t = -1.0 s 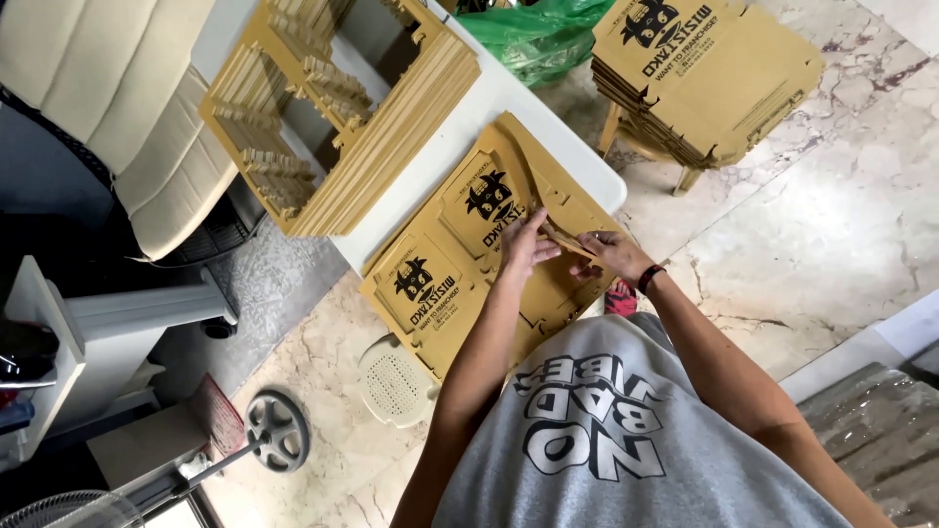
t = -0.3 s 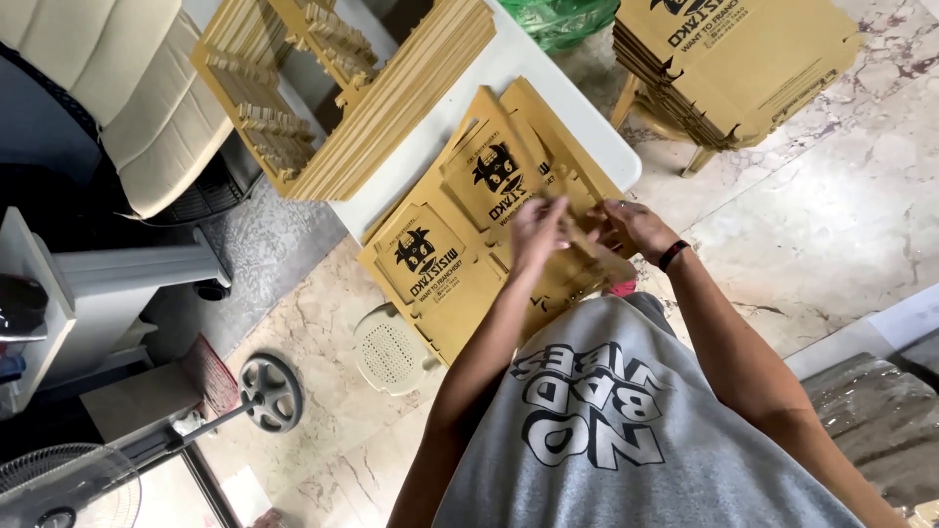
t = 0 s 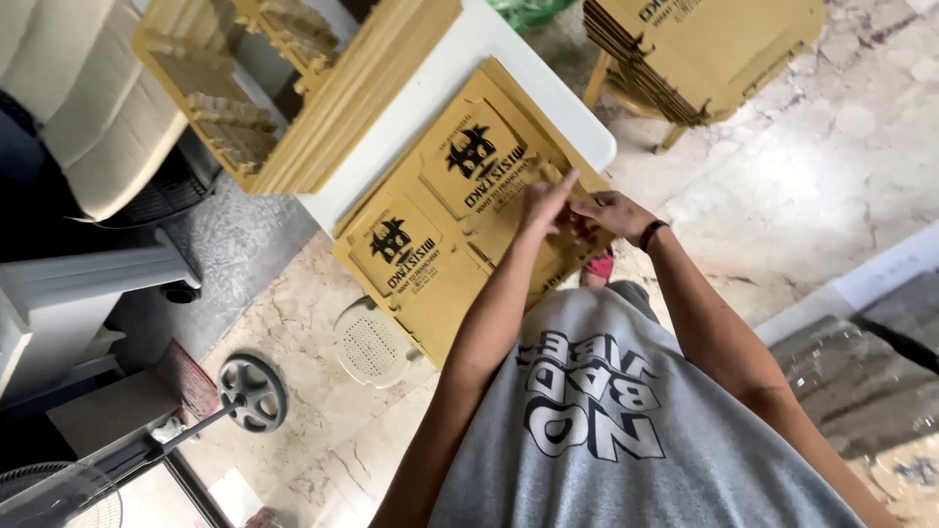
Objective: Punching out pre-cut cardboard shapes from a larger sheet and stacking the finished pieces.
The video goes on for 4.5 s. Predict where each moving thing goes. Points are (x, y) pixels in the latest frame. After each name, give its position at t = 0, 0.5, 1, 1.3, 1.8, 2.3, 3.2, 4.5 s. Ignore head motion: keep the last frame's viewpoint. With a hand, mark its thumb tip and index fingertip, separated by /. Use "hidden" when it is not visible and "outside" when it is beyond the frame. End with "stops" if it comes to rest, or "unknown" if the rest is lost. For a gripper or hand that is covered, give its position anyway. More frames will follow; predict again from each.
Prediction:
printed cardboard box cutout: (505, 191) (505, 191) (516, 180) (489, 182) (552, 187) (771, 20) outside hidden
large pre-cut cardboard sheet: (452, 232) (459, 221) (432, 224) (402, 235) (383, 242) (447, 220) (451, 201) (442, 247)
left hand: (579, 166)/(568, 196) (552, 177)/(548, 183) (486, 194)/(487, 200) (470, 195)/(472, 198) (463, 186)/(469, 182) (599, 154)/(567, 153) (544, 252)/(517, 229) (559, 281)/(569, 272)
right hand: (561, 205)/(571, 217) (615, 231)/(606, 243) (568, 219)/(579, 229) (545, 210)/(564, 211) (617, 188)/(633, 190) outside (802, 8)/(824, 41) (611, 226)/(599, 206)

